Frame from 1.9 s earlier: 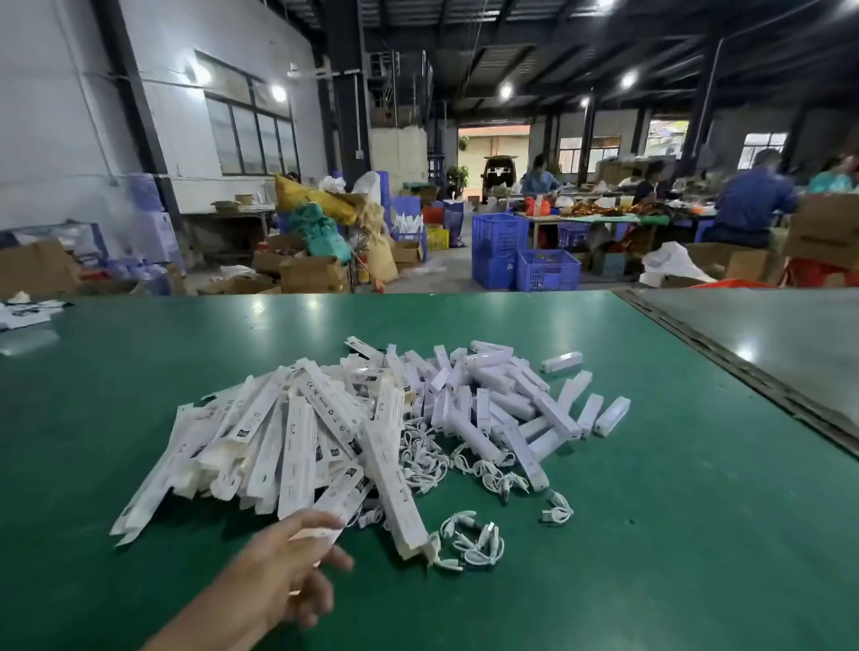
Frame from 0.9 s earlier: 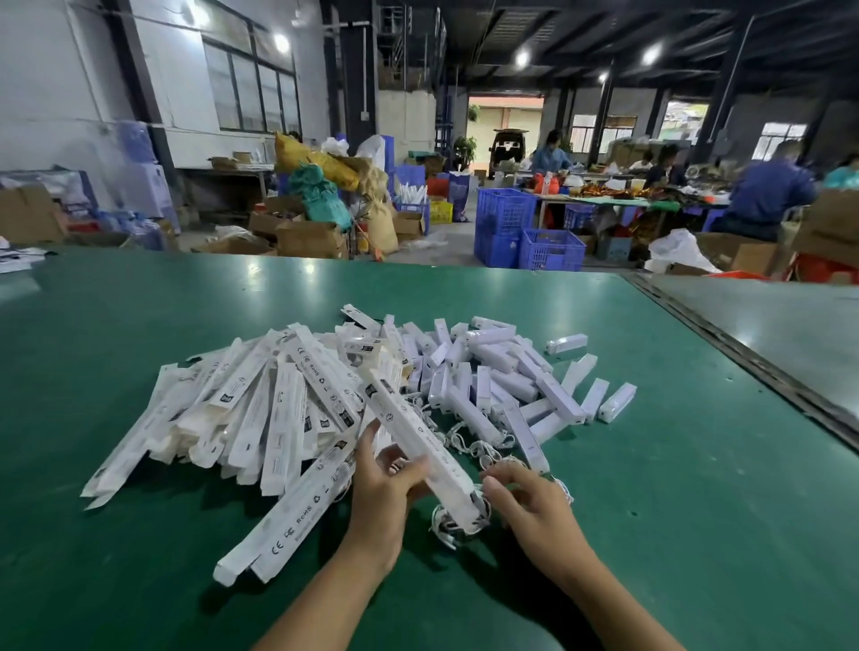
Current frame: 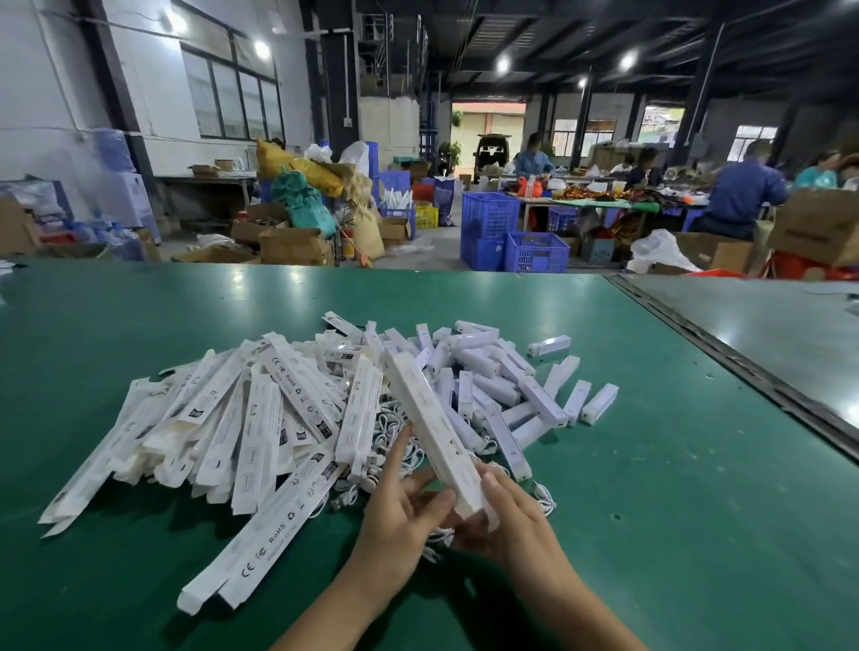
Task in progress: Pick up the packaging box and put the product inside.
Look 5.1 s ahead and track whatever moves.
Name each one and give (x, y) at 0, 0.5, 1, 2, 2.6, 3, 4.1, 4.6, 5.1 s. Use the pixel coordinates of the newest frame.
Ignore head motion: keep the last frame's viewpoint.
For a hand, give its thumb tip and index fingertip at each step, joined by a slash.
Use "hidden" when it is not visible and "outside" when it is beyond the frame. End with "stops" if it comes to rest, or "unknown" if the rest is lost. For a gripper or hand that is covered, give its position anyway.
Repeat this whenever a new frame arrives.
long white printed packaging box: (435, 432) (462, 428) (449, 442) (431, 442) (426, 436) (426, 435) (452, 429) (440, 451) (443, 476)
left hand: (463, 496)/(418, 422) (452, 482)/(437, 434) (453, 490)/(448, 443) (456, 498)/(443, 451) (446, 489)/(446, 452) (448, 493)/(442, 451) (457, 498)/(466, 479) (366, 436)/(408, 449) (375, 452)/(390, 469)
right hand: (477, 476)/(454, 469) (471, 490)/(461, 463) (456, 520)/(458, 466) (461, 534)/(451, 496) (461, 500)/(462, 490) (466, 497)/(462, 494) (452, 512)/(457, 503) (487, 499)/(499, 440) (491, 500)/(490, 467)

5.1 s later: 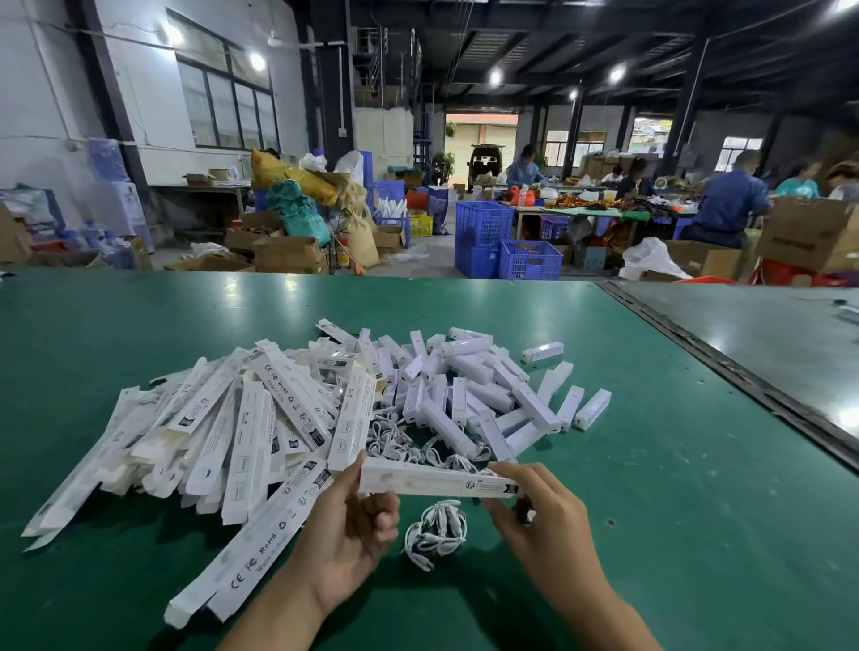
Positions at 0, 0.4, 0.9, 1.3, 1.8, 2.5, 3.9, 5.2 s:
long white printed packaging box: (438, 482) (407, 473) (382, 466) (344, 460) (337, 458) (377, 463) (372, 469) (397, 474)
small white light bar: (494, 440) (494, 440) (495, 447) (481, 448) (456, 478) hidden hidden hidden
coiled white USB cable: (535, 501) (535, 501) (535, 501) (535, 501) (535, 501) hidden (509, 507) (479, 498)
left hand: (369, 458)/(385, 476) (439, 491)/(443, 491) (391, 470)/(393, 466) (360, 457)/(361, 457) (357, 455)/(354, 456) (399, 470)/(394, 459) (388, 470)/(386, 469) (428, 485)/(422, 473)
right hand: (486, 506)/(485, 472) (444, 512)/(441, 487) (518, 467)/(521, 470) (510, 486)/(510, 466) (494, 514)/(482, 482) (466, 507)/(476, 454) (492, 510)/(504, 464) (469, 504)/(470, 493)

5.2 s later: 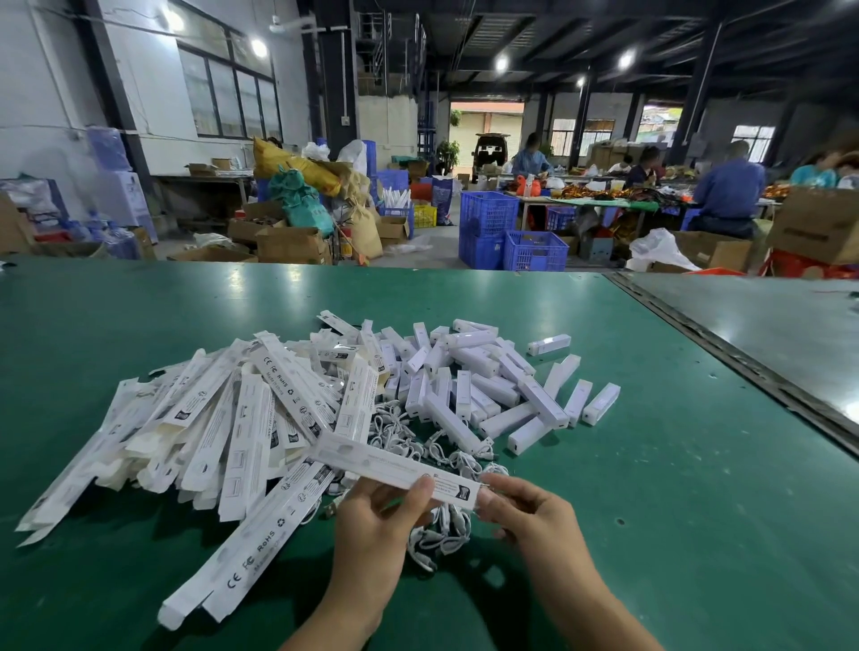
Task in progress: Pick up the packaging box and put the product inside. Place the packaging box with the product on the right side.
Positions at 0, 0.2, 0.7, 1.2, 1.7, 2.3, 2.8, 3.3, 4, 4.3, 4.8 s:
long white printed packaging box: (399, 471) (394, 465) (439, 463) (437, 458) (431, 452) (416, 445) (425, 451) (463, 451) (623, 473) stops
long white printed packaging box: (251, 540) (251, 540) (251, 540) (251, 540) (251, 540) (251, 540) (251, 540) (251, 540) (246, 556) (328, 515) (390, 508)
left hand: (431, 484)/(425, 470) (422, 481)/(421, 470) (456, 505)/(450, 447) (457, 505)/(446, 447) (446, 497)/(452, 470) (449, 499)/(446, 468) (465, 529)/(451, 478) (455, 509)/(467, 466) (339, 499)/(311, 441) (363, 478)/(327, 423) (381, 462)/(376, 436)
right hand: (473, 503)/(474, 491) (468, 514)/(468, 486) (470, 519)/(479, 521) (468, 503)/(478, 512) (447, 522)/(448, 503) (463, 508)/(464, 496) (462, 512)/(464, 493) (466, 508)/(466, 465) (563, 486)/(597, 465) (518, 488)/(522, 475) (439, 514)/(435, 509)

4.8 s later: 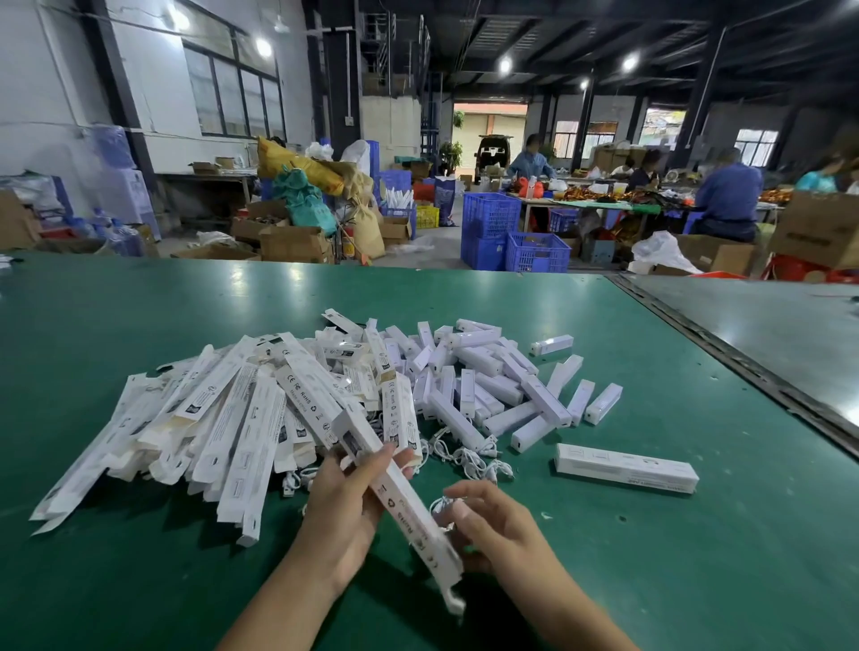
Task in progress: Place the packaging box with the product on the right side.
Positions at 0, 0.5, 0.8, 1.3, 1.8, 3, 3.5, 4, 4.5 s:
long white printed packaging box: (400, 499) (407, 508) (411, 503) (454, 447) (437, 454) (434, 448) (438, 443) (461, 459) (425, 460)
left hand: (388, 456)/(383, 431) (393, 465)/(387, 424) (395, 459)/(388, 425) (487, 532)/(468, 453) (463, 506)/(451, 455) (443, 493)/(456, 462) (450, 495)/(460, 465) (444, 488)/(456, 470) (421, 483)/(434, 454)
right hand: (445, 508)/(441, 503) (431, 532)/(424, 516) (438, 524)/(434, 515) (464, 492)/(475, 489) (493, 496)/(463, 490) (463, 503)/(464, 483) (467, 503)/(465, 500) (467, 511)/(475, 457) (452, 519)/(455, 487)

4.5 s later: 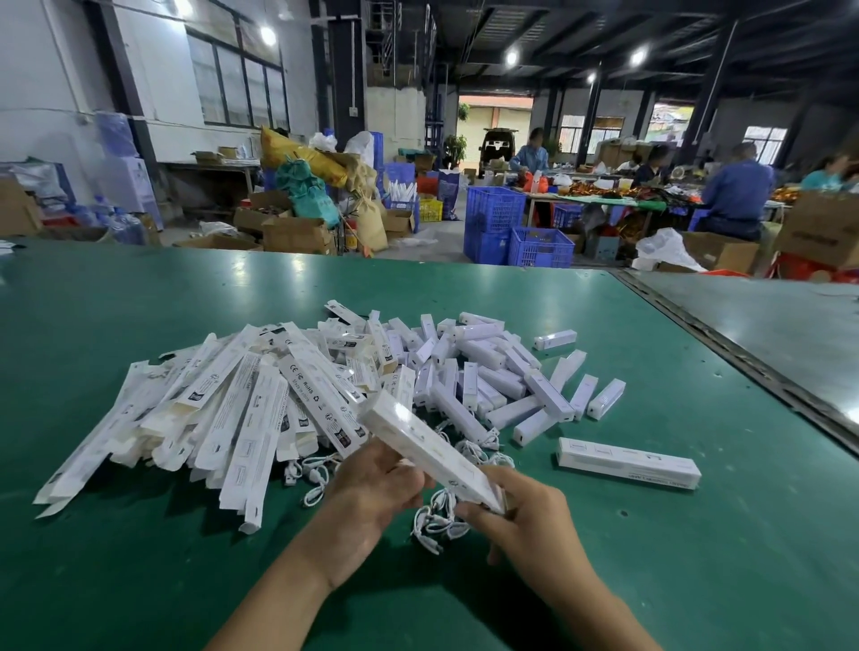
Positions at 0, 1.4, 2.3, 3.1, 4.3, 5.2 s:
long white printed packaging box: (429, 450) (346, 434) (347, 432) (395, 446) (410, 456) (375, 444)
small white light bar: (460, 413) (482, 440) (477, 460) hidden hidden hidden
coiled white USB cable: (448, 517) (448, 517) (448, 517) (448, 517) (448, 517) (490, 521)
left hand: (425, 473)/(437, 445) (348, 426)/(360, 433) (353, 426)/(363, 424) (405, 448)/(407, 438) (431, 460)/(432, 454) (390, 441)/(393, 447)
right hand: (454, 510)/(457, 479) (519, 462)/(514, 460) (517, 476)/(509, 471) (517, 463)/(501, 454) (539, 445)/(488, 435) (472, 531)/(468, 505)

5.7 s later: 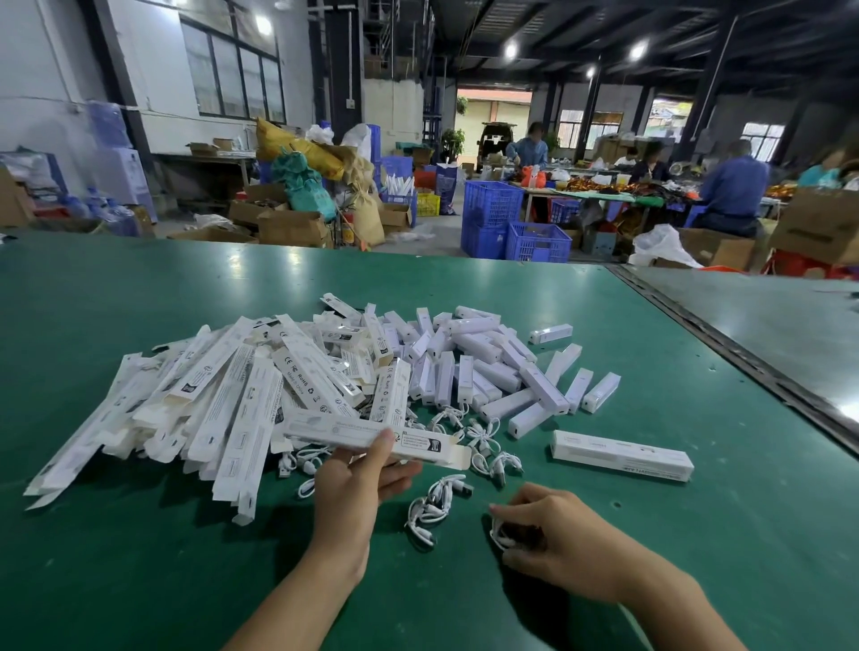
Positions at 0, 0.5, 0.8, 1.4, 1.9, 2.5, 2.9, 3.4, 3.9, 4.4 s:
long white printed packaging box: (373, 438) (374, 437) (394, 446) (409, 451) (410, 448) (428, 444) (437, 443) (441, 440) (441, 448) (441, 447)
coiled white USB cable: (502, 533) (491, 507) (486, 477) (492, 482) hidden hidden hidden hidden hidden hidden
left hand: (387, 436)/(392, 446) (388, 439)/(394, 442) (406, 446)/(413, 441) (426, 461)/(429, 452) (428, 459)/(431, 451) (446, 470)/(369, 396) (486, 512)/(469, 441) (461, 489)/(460, 442) (460, 485)/(464, 456) (453, 474)/(460, 450)
right hand: (498, 550)/(478, 506) (485, 517)/(482, 486) (485, 493)/(487, 463) (485, 489)/(507, 439) (486, 497)/(493, 451) (479, 495)/(488, 494) (485, 495)/(501, 491) (474, 515)/(481, 485) (470, 500)/(465, 483) (477, 498)/(478, 486)

